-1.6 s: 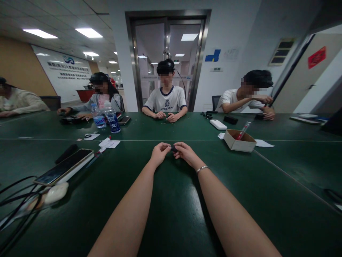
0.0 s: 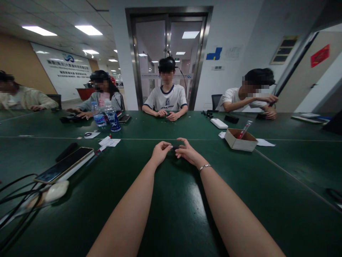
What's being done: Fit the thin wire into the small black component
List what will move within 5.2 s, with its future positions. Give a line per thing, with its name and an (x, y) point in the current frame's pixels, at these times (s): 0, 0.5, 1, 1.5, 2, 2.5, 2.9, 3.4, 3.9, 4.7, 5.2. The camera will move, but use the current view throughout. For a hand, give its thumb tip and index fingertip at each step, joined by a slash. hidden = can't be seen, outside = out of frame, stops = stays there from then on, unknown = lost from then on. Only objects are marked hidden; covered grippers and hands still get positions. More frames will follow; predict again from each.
left hand: (172, 146)/(171, 145) (172, 143)/(170, 156) (171, 145)/(171, 155) (170, 143)/(170, 156) (170, 143)/(169, 156) (169, 144)/(169, 157) (170, 144)/(169, 156) (172, 148)/(171, 150) (175, 150)/(173, 147) (172, 145)/(165, 155) (172, 148)/(166, 156)
right hand: (175, 150)/(177, 141) (175, 151)/(174, 147) (174, 150)/(173, 146) (174, 151)/(174, 146) (174, 152)/(173, 147) (173, 154)/(172, 148) (173, 153)/(172, 148) (174, 149)/(174, 146) (176, 145)/(176, 146) (171, 155)/(171, 149) (171, 154)/(170, 147)

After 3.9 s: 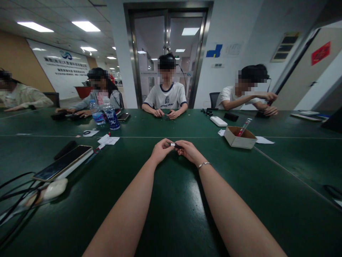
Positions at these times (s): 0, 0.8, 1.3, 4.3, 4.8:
left hand: (174, 147)/(173, 145) (171, 143)/(165, 152) (171, 146)/(166, 154) (106, 203)/(113, 200) (176, 145)/(176, 150)
right hand: (175, 143)/(175, 144) (170, 153)/(170, 147) (170, 152)/(169, 144) unknown

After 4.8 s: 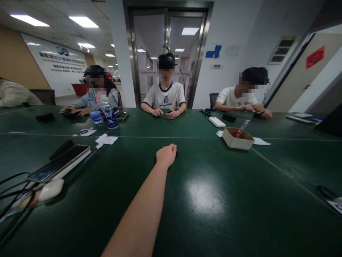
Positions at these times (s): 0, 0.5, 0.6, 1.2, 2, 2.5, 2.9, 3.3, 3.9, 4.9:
left hand: (175, 146)/(175, 150) (172, 144)/(171, 145) (170, 143)/(169, 144) (167, 139)/(169, 142) (164, 139)/(165, 150) (164, 138)/(165, 148) (168, 141)/(169, 141) (167, 141)/(168, 146) (168, 141)/(168, 145) (165, 141)/(166, 141)

